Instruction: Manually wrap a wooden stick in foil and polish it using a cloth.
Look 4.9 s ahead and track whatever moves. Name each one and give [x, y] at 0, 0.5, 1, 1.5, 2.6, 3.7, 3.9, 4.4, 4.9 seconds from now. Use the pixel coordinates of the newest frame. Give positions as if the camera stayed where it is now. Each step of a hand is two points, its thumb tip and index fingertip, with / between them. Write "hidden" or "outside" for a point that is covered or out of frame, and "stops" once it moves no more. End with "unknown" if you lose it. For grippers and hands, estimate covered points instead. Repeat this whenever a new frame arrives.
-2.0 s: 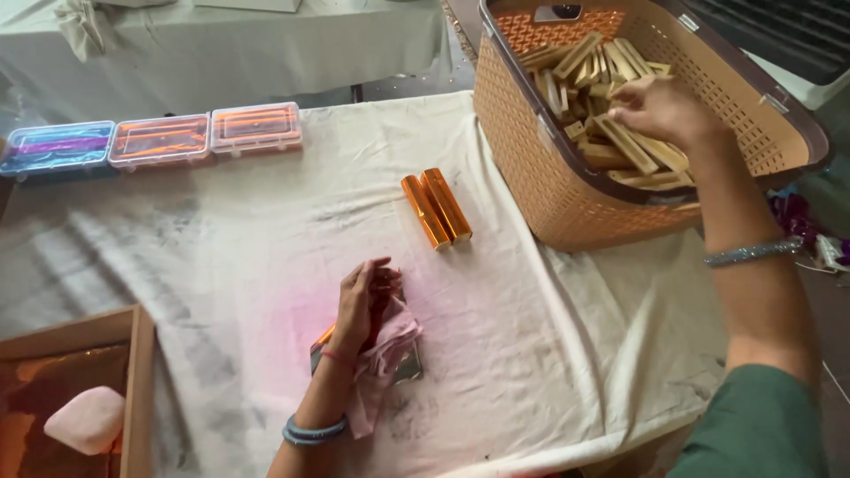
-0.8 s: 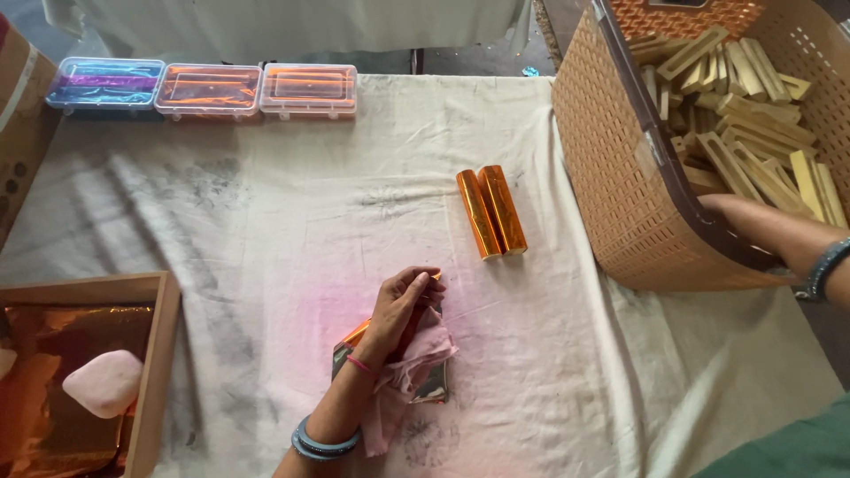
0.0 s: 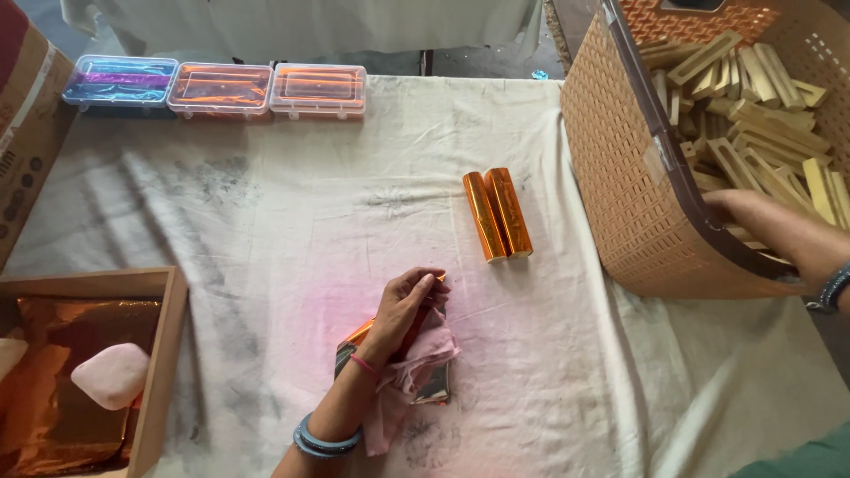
grooved wooden stick: hidden [721, 117] [746, 105] [759, 101] hidden hidden hidden [746, 108] hidden
grooved wooden stick: hidden [755, 100] [802, 79] hidden hidden hidden hidden hidden hidden
grooved wooden stick: hidden hidden hidden hidden hidden hidden hidden [711, 72] [813, 149]
right hand: [684, 184]/[675, 189] [721, 98]/[727, 92] [777, 60]/[772, 42] [797, 70]/[804, 53] [649, 174]/[637, 179] [686, 187]/[669, 204] [662, 141]/[657, 147] [728, 105]/[716, 81] [699, 156]/[706, 145]

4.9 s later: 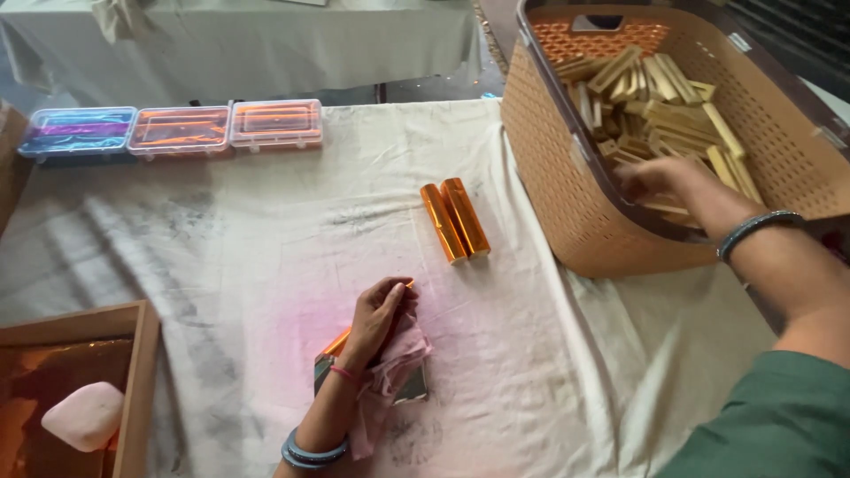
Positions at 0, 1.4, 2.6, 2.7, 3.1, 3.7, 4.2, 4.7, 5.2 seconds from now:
pink cloth: [393, 365] [393, 365] [393, 365] [393, 365] [393, 365] [393, 365] [393, 365] [393, 365] [360, 337]
grooved wooden stick: hidden [652, 111] [512, 199] [428, 246] [303, 330] [308, 357] [295, 350] [285, 351] [300, 341]
grooved wooden stick: hidden [699, 78] [582, 160] [468, 209] [341, 266] [363, 271] [355, 296] [346, 288] [346, 288]
orange and silver foil sheet: [353, 340] [362, 327] [362, 325] [362, 325] [362, 325] [362, 325] [325, 314] [322, 369] [322, 369]
left hand: [399, 285]/[411, 282] [406, 278]/[419, 275] [393, 278]/[399, 247] [386, 285]/[379, 240] [299, 304]/[295, 265] [316, 338]/[320, 300] [301, 332]/[299, 300] [251, 303]/[295, 304] [273, 298]/[295, 294]
right hand: [630, 153]/[634, 143] [669, 84]/[658, 60] [541, 162]/[549, 137] [440, 213]/[440, 186] [303, 258]/[309, 244] [359, 285]/[345, 252] [359, 307]/[344, 301] [390, 329]/[387, 321] [356, 384]/[333, 345]

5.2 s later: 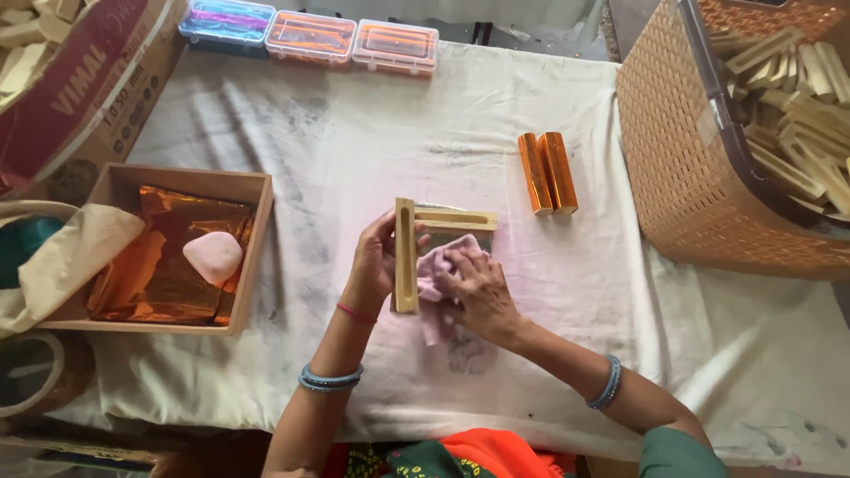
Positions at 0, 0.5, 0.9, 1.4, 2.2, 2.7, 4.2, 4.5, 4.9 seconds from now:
pink cloth: [448, 272] [488, 245] [428, 265] [433, 240] [419, 276] [408, 190] [406, 215] [418, 161] [434, 221]
grooved wooden stick: [405, 255] [423, 255] [414, 251] [417, 242] [406, 238] [413, 249] [412, 258] [433, 249] [406, 238]
left hand: [392, 210]/[410, 211] [412, 211]/[433, 214] [404, 212]/[421, 199] [412, 217]/[435, 206] [400, 213]/[410, 196] [376, 213]/[399, 189] [380, 210]/[401, 184] [420, 218]/[424, 191] [391, 203]/[404, 184]
right hand: [442, 309]/[431, 268] [496, 257]/[482, 238] [415, 283]/[419, 266] [423, 249]/[424, 234] [421, 287]/[413, 276] [406, 205]/[401, 188] [404, 228]/[389, 202] [416, 161]/[414, 147] [424, 230]/[419, 200]

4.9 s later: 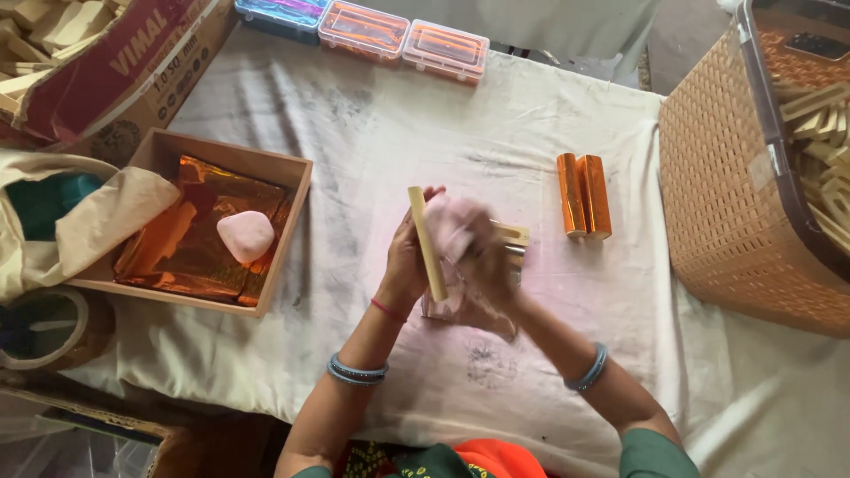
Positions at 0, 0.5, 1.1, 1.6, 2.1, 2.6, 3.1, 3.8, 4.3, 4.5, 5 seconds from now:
pink cloth: [456, 231] [428, 215] [443, 177] [434, 232] [427, 256] [443, 272] [449, 244] [432, 278] [448, 170] [450, 216] [542, 250]
grooved wooden stick: [428, 244] [419, 208] [431, 218] [437, 208] [420, 213] [429, 217] [438, 237] [423, 226] [443, 229] [445, 205] [462, 179]
left hand: [417, 208]/[431, 191] [412, 218]/[437, 198] [410, 211]/[442, 193] [399, 214]/[447, 203] [405, 211]/[431, 224] [435, 220]/[440, 205] [429, 217]/[448, 232] [414, 209]/[431, 226] [426, 207]/[461, 213] [428, 190]/[458, 201] [458, 157]/[454, 143]
right hand: [449, 238]/[448, 209] [428, 231]/[428, 194] [438, 193]/[435, 166] [434, 242]/[422, 221] [421, 275]/[418, 252] [448, 269]/[443, 253] [447, 255]/[445, 229] [433, 289]/[426, 274] [443, 182]/[448, 151] [451, 231]/[451, 206] [537, 231]/[533, 227]

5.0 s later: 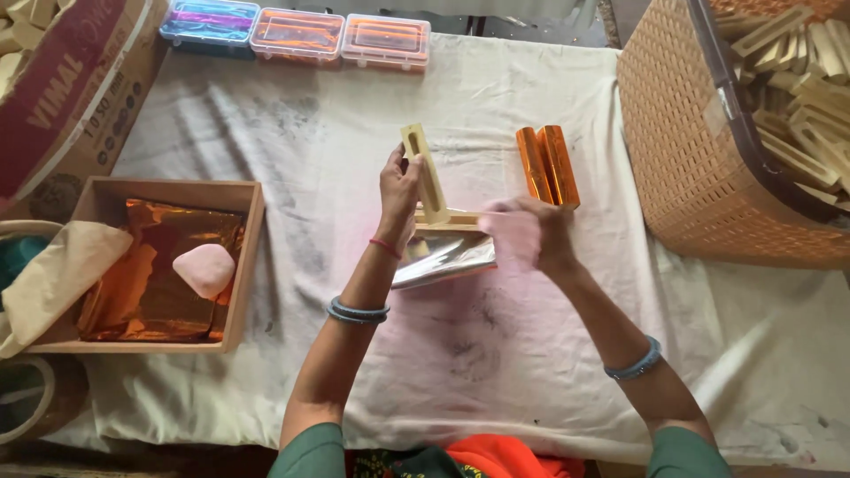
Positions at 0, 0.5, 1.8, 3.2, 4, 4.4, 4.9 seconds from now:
pink cloth: [513, 236] [470, 313] [486, 229] [428, 269] [445, 176] [461, 177] [464, 203]
grooved wooden stick: [425, 174] [451, 258] [442, 283] stops
grooved wooden stick: [449, 222] [449, 222] [444, 219] [424, 211] [439, 227] [440, 214] [443, 223]
left hand: [416, 153]/[411, 138] [451, 252]/[456, 240] [433, 197]/[458, 210] [392, 199]/[435, 192] [451, 212]/[446, 224] [426, 199]/[453, 218] [445, 207]/[460, 196]
right hand: [505, 218]/[501, 214] [479, 325]/[456, 305] [499, 220]/[495, 200] [428, 271]/[420, 241] [447, 166]/[447, 145] [455, 188]/[455, 165] [452, 212]/[456, 187]

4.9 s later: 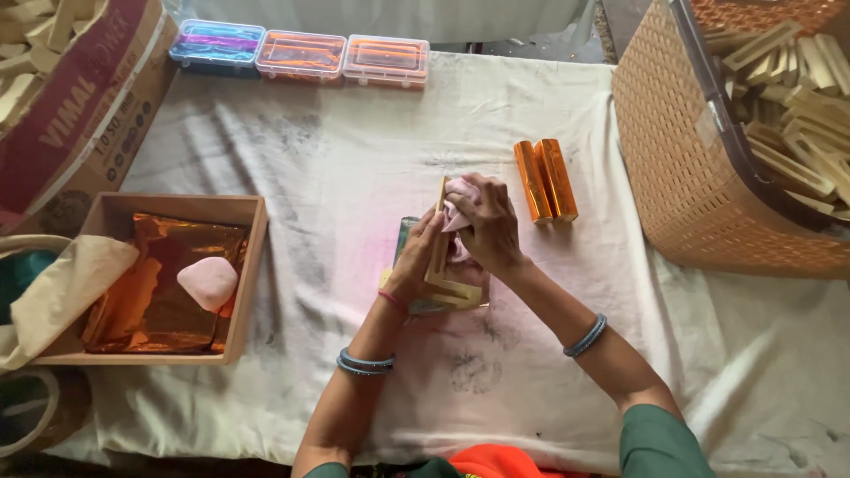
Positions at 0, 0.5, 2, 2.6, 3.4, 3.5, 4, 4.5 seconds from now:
pink cloth: [460, 210] [453, 257] [425, 283] [430, 246] [444, 288] [483, 278] [586, 304] [586, 304]
grooved wooden stick: [440, 230] [438, 227] [438, 225] [432, 225] [428, 216] [437, 219] [461, 226] [469, 254]
left hand: [441, 214]/[456, 203] [436, 213]/[442, 197] [411, 209]/[440, 199] [405, 205]/[447, 211] [413, 206]/[440, 209] [423, 209]/[452, 216] [456, 224]/[473, 221] [425, 213]/[441, 201]
right hand: [448, 219]/[451, 194] [444, 274]/[437, 248] [434, 275]/[435, 235] [432, 262]/[417, 224] [440, 301]/[432, 270] [481, 291]/[475, 274] [480, 237]/[499, 194] [458, 269]/[471, 253]

